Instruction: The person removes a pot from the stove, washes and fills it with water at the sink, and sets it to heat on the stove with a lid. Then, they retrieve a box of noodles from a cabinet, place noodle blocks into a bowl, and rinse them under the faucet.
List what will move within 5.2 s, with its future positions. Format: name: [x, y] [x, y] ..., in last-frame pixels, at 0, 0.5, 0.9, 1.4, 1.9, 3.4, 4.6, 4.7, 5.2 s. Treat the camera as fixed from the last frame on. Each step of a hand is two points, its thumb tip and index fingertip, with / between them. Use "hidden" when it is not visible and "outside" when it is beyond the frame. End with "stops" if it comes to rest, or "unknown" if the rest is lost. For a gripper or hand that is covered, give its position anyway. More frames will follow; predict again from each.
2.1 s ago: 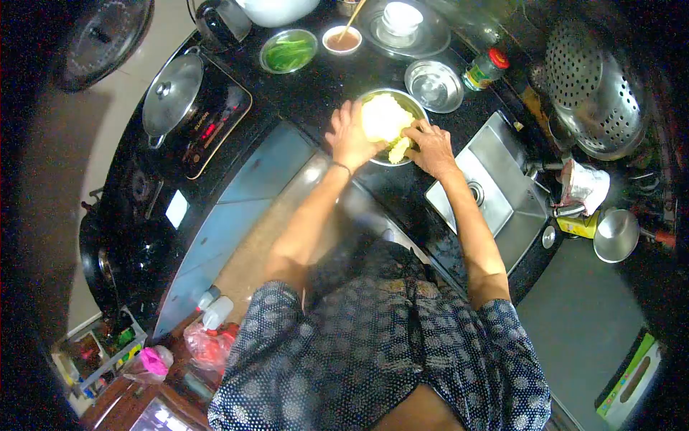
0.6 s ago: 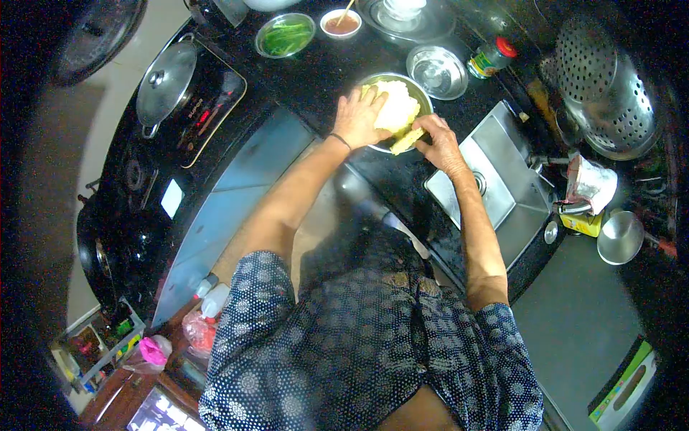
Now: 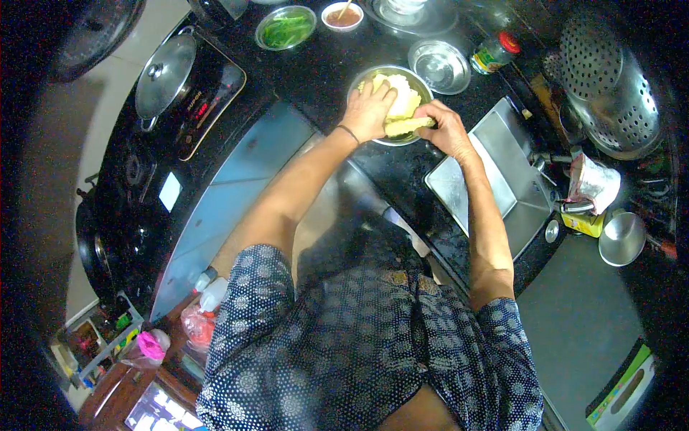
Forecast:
steel bowl for noodles: [391, 106] [391, 106] [390, 104] [389, 102] [389, 103] [490, 195] [499, 195] [499, 189] [514, 201]
large square yellow noodle block: [396, 98] [396, 97] [387, 94] [387, 94] [388, 95] [498, 198] [505, 199] [506, 193] [520, 206]
narrow yellow noodle block: [408, 126] [398, 119] [381, 123] [381, 122] [388, 125] [464, 199] [479, 190] [479, 184] [499, 192]
left hand: [392, 126]/[394, 93] [380, 124]/[389, 86] [355, 122]/[343, 105] [359, 122]/[353, 114] [371, 129]/[365, 120] [460, 200]/[463, 186] [475, 189]/[480, 180] [474, 185]/[479, 175] [497, 191]/[497, 179]
right hand: [421, 130]/[419, 114] [411, 131]/[415, 116] [392, 132]/[394, 116] [396, 132]/[397, 117] [417, 121]/[426, 106] [549, 188]/[551, 184] [508, 222]/[508, 216] [510, 216]/[509, 209] [517, 226]/[517, 222]

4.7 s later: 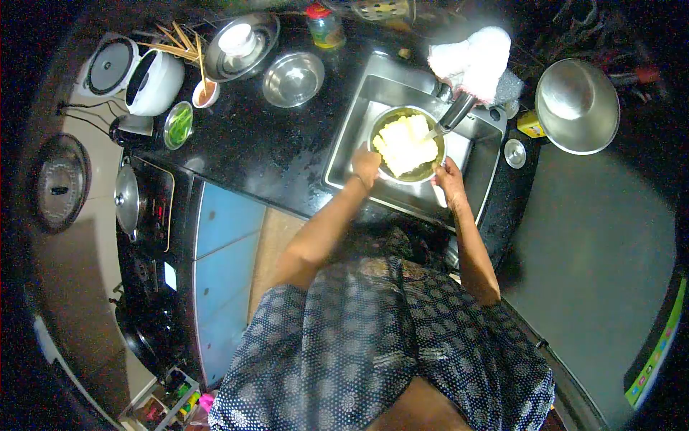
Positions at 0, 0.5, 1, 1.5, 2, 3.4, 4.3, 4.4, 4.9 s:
steel bowl for noodles: [407, 144] [435, 146] [407, 158] [414, 167] [406, 140] [398, 145] [411, 154] [406, 154] [416, 149]
large square yellow noodle block: [408, 145] [437, 148] [409, 157] [417, 168] [408, 139] [400, 143] [414, 153] [409, 152] [419, 148]
narrow yellow noodle block: [383, 152] [413, 147] [383, 165] [391, 175] [384, 151] [377, 155] [389, 166] [385, 165] [394, 160]
left hand: [379, 156]/[381, 143] [406, 147]/[404, 136] [380, 171]/[384, 157] [389, 176]/[390, 165] [380, 154]/[378, 139] [371, 159]/[371, 146] [385, 169]/[385, 153] [382, 170]/[381, 155] [390, 162]/[388, 150]
right hand: [436, 165]/[435, 157] [457, 169]/[456, 165] [435, 177]/[437, 169] [441, 187]/[441, 179] [436, 158]/[438, 146] [427, 164]/[429, 152] [441, 172]/[444, 160] [438, 171]/[440, 160] [463, 118]/[459, 126]

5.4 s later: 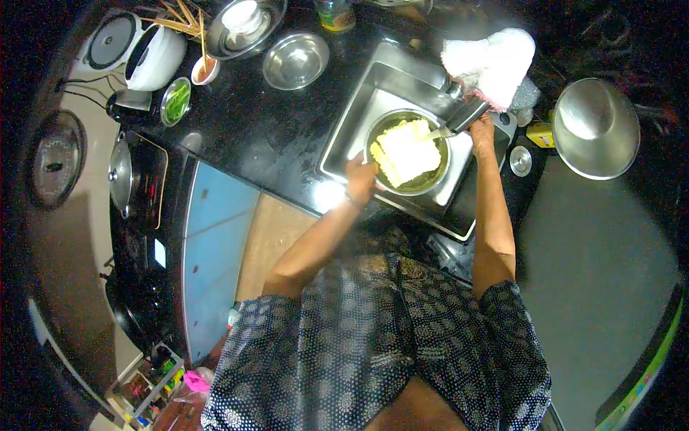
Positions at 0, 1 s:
steel bowl for noodles: [408, 153] [361, 152]
large square yellow noodle block: [410, 151] [364, 149]
narrow yellow noodle block: [383, 163] [341, 171]
left hand: [378, 168]/[381, 151] [336, 176]/[335, 159]
right hand: [468, 106]/[464, 110] [451, 180]/[446, 181]

